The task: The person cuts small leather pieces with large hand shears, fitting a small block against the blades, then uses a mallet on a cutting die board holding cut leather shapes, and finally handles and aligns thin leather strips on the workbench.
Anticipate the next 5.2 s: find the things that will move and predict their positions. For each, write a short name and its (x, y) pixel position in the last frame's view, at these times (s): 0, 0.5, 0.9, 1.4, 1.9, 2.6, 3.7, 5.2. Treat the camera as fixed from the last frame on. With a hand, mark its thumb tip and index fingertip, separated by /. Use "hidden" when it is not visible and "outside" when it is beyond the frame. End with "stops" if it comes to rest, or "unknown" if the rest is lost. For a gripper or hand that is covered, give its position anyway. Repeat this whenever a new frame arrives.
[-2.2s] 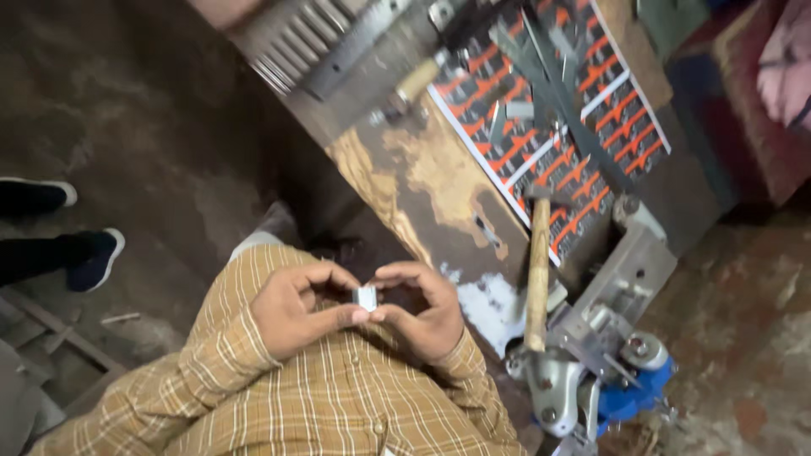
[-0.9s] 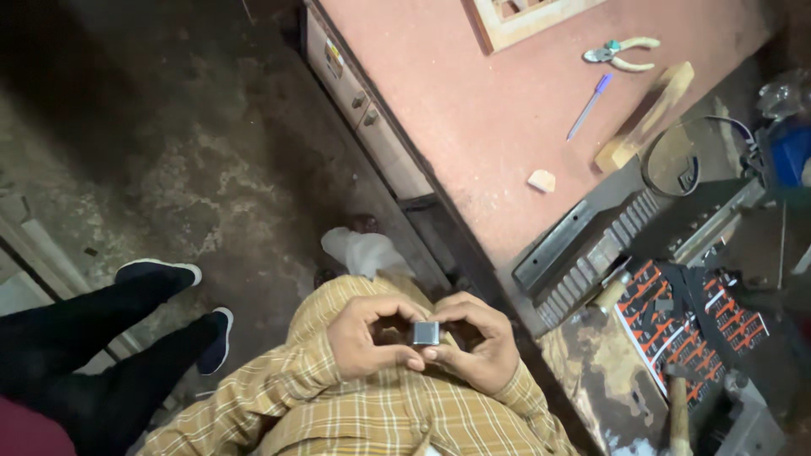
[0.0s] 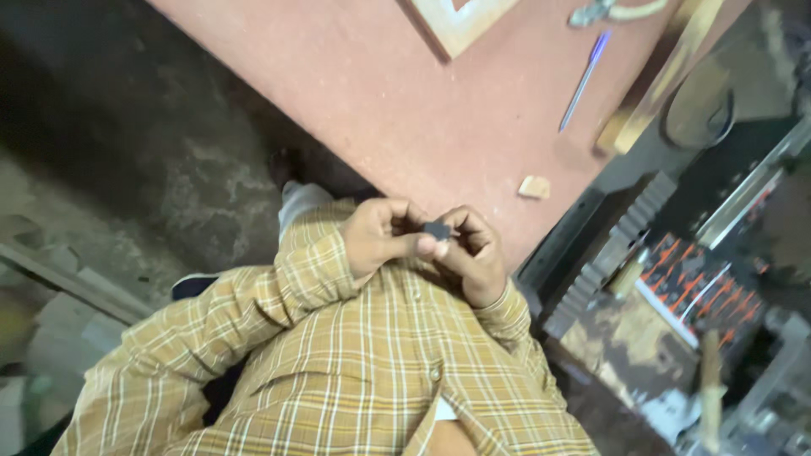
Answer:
small bent dark steel strip: (436, 231) (442, 232) (402, 160) outside outside (43, 26) hidden outside
small wooden template block: hidden (440, 257) (440, 197) (388, 50) (410, 80) stops
left hand: (428, 244)/(431, 229) (423, 244)/(429, 233) (396, 181)/(392, 172) outside outside (64, 53)/(37, 31) unknown
right hand: (433, 247)/(440, 233) (424, 261)/(448, 236) (414, 196)/(429, 168) outside outside outside outside outside

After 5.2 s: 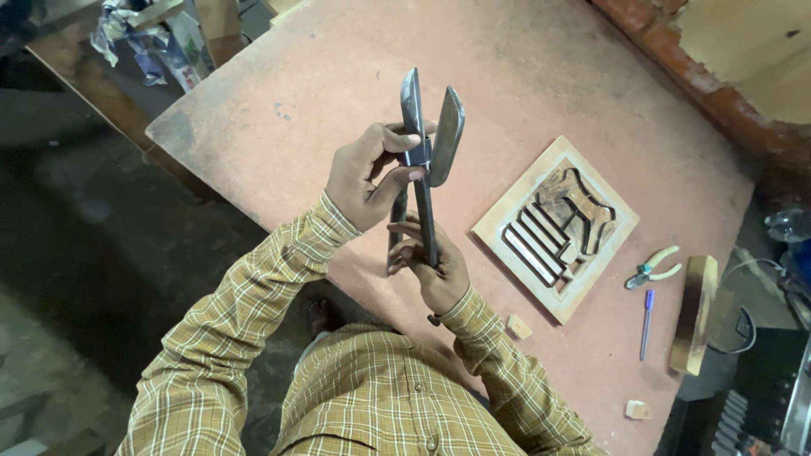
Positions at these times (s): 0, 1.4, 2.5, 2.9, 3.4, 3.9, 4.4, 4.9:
small bent dark steel strip: (417, 153) (423, 149) (432, 156) (434, 155) (438, 159) (437, 159) (446, 176) (451, 204)
large steel hand shears: (421, 180) (426, 180) (433, 185) (432, 186) (435, 189) (434, 189) (440, 204) (441, 229)
left hand: (417, 168)/(410, 145) (427, 161)/(416, 141) (431, 171)/(428, 149) (431, 168)/(431, 149) (429, 170)/(436, 149) (431, 174)/(434, 149) (437, 188)/(439, 167) (440, 218)/(446, 194)
right hand: (410, 258)/(406, 213) (410, 249)/(399, 225) (420, 260)/(402, 227) (413, 255)/(403, 228) (420, 260)/(405, 226) (423, 260)/(405, 225) (397, 256)/(418, 229) (381, 295)/(398, 267)

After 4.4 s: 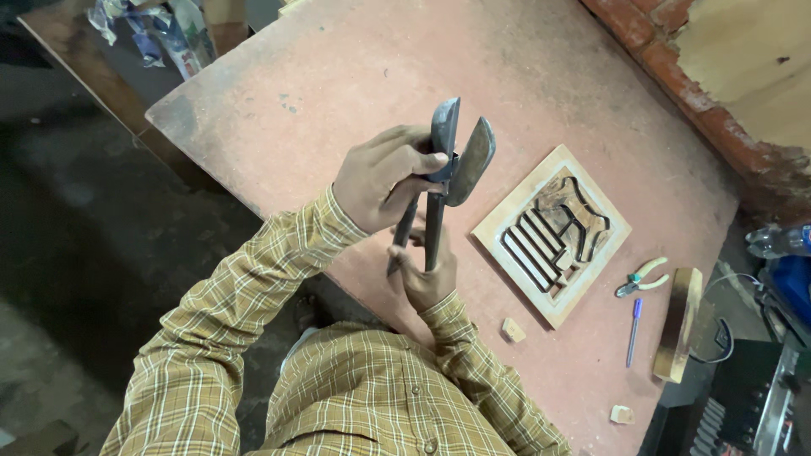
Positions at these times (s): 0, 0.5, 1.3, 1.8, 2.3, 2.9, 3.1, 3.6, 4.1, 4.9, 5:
small bent dark steel strip: (444, 168) (447, 196) (427, 188) (430, 206) (401, 182) (359, 110) (345, 107) (331, 91) (399, 218) (502, 376) (527, 399)
small wooden template block: (513, 329) (513, 329) (513, 329) (513, 329) (513, 329) (513, 329) (513, 329) (513, 329) (513, 329) (552, 398) (573, 428)
large steel hand shears: (435, 199) (434, 224) (414, 206) (417, 218) (392, 200) (369, 165) (361, 186) (379, 182) (426, 286) stops
left hand: (434, 181)/(437, 158) (435, 210)/(443, 185) (415, 193)/(417, 179) (418, 214)/(432, 193) (398, 193)/(398, 173) (361, 110)/(348, 94) (359, 106)/(350, 84) (332, 88)/(328, 69) (392, 229)/(402, 204) (500, 388)/(499, 364) (523, 403)/(524, 383)
right hand: (390, 249)/(412, 223) (371, 287)/(390, 260) (382, 261)/(391, 252) (400, 271)/(402, 236) (364, 275)/(380, 242) (357, 256)/(376, 248) (352, 258)/(350, 255) (338, 206)/(342, 217) (408, 251)/(428, 237) (541, 411)/(552, 393) (561, 435)/(567, 419)

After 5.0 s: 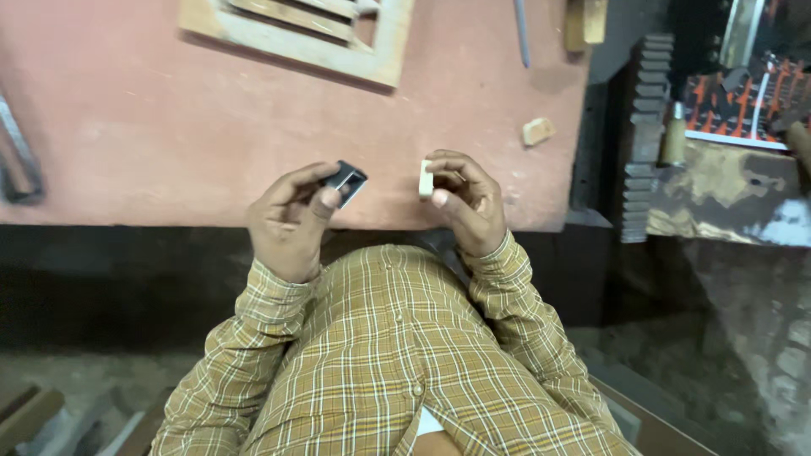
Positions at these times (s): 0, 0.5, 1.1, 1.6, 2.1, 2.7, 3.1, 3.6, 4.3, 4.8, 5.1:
small bent dark steel strip: (343, 184) (432, 202) (423, 192) (414, 196) (428, 212) (429, 218) (430, 225) (439, 257) (439, 234) (413, 193) (414, 196)
small wooden template block: (426, 179) (450, 212) (428, 209) (413, 213) (429, 229) (430, 232) (429, 236) (427, 259) (440, 239) (414, 187) (414, 190)
left hand: (337, 192)/(332, 167) (422, 210)/(432, 184) (404, 206)/(418, 183) (412, 224)/(412, 186) (415, 252)/(422, 202) (420, 245)/(429, 203) (410, 238)/(423, 210) (415, 258)/(429, 225) (429, 276)/(428, 226) (416, 203)/(415, 172) (419, 201)/(417, 178)
right hand: (430, 192)/(431, 169) (462, 218)/(470, 190) (445, 216)/(451, 192) (419, 229)/(451, 176) (429, 246)/(464, 170) (431, 243)/(453, 189) (423, 255)/(447, 196) (425, 272)/(432, 233) (442, 248)/(445, 216) (420, 215)/(423, 189) (426, 213)/(425, 199)

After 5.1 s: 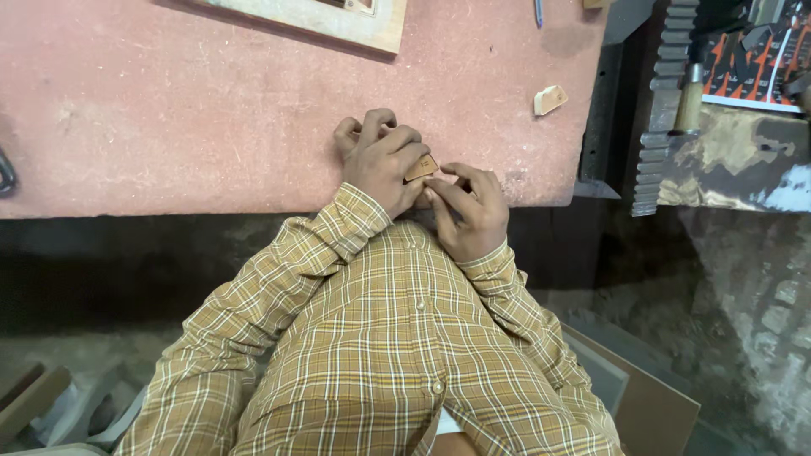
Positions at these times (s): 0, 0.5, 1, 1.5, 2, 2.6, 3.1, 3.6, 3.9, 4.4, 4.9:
small bent dark steel strip: (419, 172) (488, 184) (705, 195) (734, 207) (731, 159) (735, 160) (734, 160) (738, 160) (740, 160) (743, 155) (739, 164)
small wooden template block: (421, 167) hidden hidden hidden hidden hidden hidden hidden hidden (742, 162) (742, 158)
wooden-handled hammer: outside outside outside outside (785, 162) (735, 159) (741, 159) (743, 164) (770, 154) outside (786, 200)
left hand: (424, 177)/(422, 153) (485, 214)/(485, 184) (701, 217)/(706, 175) (741, 224)/(731, 196) (741, 164)/(740, 143) (741, 164)/(753, 139) (742, 163)/(747, 140) (746, 165)/(750, 140) (754, 164)/(754, 142) (756, 160)/(756, 130) (746, 162)/(756, 136)
right hand: (433, 191)/(433, 176) (495, 199)/(499, 174) (712, 205)/(732, 182) (810, 100)/outside (762, 168)/(773, 155) (738, 182)/(738, 177) (740, 177)/(742, 170) (736, 179)/(739, 164) (745, 169)/(759, 151) outside (793, 212)/(767, 206)

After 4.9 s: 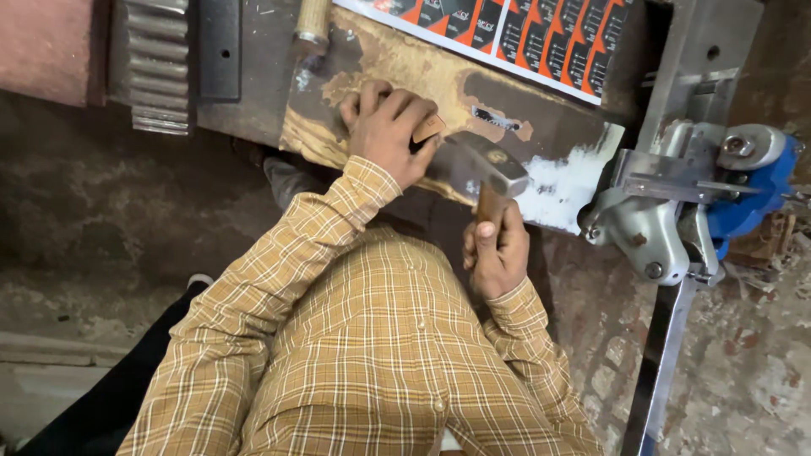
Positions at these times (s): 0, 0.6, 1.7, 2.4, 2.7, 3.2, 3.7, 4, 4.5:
small bent dark steel strip: (424, 137) (425, 138) (449, 165) (484, 181) (497, 190) (464, 209) (371, 224) (236, 241) outside
small wooden template block: (428, 128) (428, 131) (453, 159) (481, 178) (489, 191) (457, 213) (361, 225) (237, 243) hidden
wooden-handled hammer: (490, 203) (475, 189) (550, 199) stops
left hand: (437, 137)/(438, 97) (431, 139)/(441, 109) (439, 159)/(457, 140) (449, 186)/(467, 155) (470, 205)/(481, 166) (467, 247)/(458, 189) (339, 275)/(304, 210) (166, 307)/(91, 223) outside
right hand: (485, 218)/(478, 211) (468, 208)/(472, 211) (452, 173)/(460, 146) (480, 190)/(483, 157) (493, 207)/(484, 172) (493, 185)/(428, 169) (411, 185)/(359, 190) (317, 194)/(260, 203) outside

